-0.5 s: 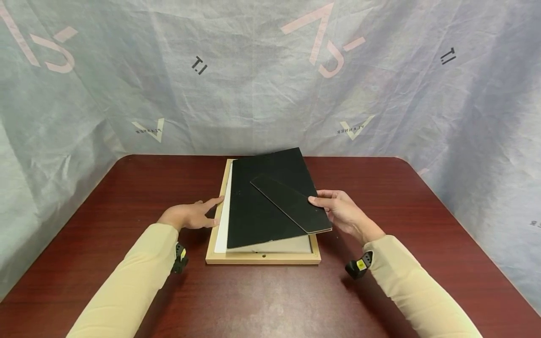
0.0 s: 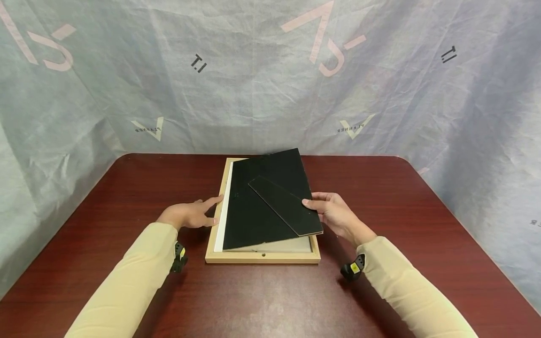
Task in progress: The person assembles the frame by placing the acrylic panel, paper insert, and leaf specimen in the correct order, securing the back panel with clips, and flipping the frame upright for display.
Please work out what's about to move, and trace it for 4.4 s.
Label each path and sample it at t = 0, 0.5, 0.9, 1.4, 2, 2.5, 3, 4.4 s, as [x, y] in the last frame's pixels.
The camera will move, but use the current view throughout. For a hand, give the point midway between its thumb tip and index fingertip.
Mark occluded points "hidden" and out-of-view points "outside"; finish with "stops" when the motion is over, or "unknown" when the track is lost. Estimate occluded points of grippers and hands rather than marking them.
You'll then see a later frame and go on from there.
right hand: [306, 201] [301, 201] [303, 204] [301, 205] [301, 207] [301, 209] [296, 206] [296, 208]

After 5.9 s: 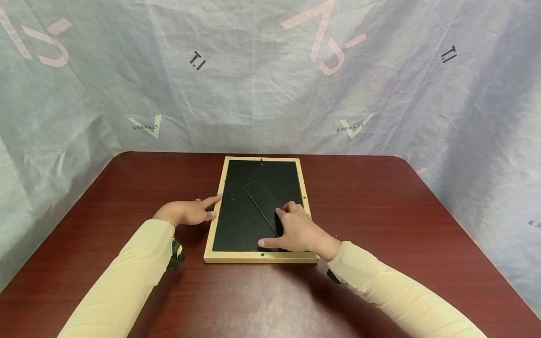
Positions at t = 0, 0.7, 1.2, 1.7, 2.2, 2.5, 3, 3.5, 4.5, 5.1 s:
right hand: [272, 226] [269, 231] [270, 232] [268, 230] [267, 225] [267, 225] [269, 226] [293, 203] [303, 216] [312, 218]

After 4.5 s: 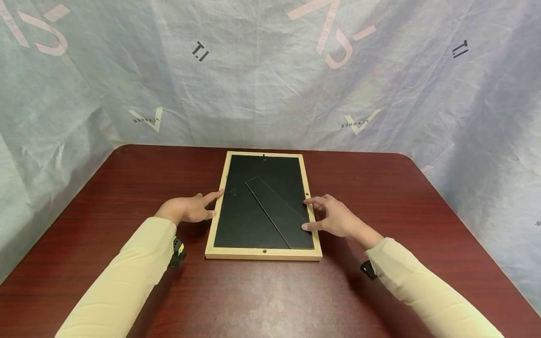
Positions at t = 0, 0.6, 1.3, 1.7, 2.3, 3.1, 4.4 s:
right hand: [306, 214] [316, 217] [315, 208] [311, 204] [311, 205] [308, 205] [307, 192]

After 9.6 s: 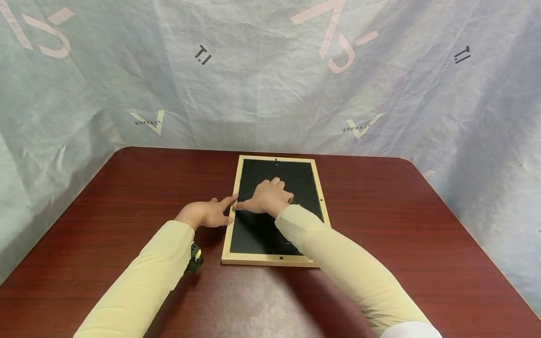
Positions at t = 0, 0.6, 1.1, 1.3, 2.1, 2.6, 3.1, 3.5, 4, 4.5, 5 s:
right hand: [254, 199] [251, 199] [253, 198] [254, 196] [259, 182] [251, 184] [251, 184] [251, 185] [251, 186] [281, 168] [282, 164]

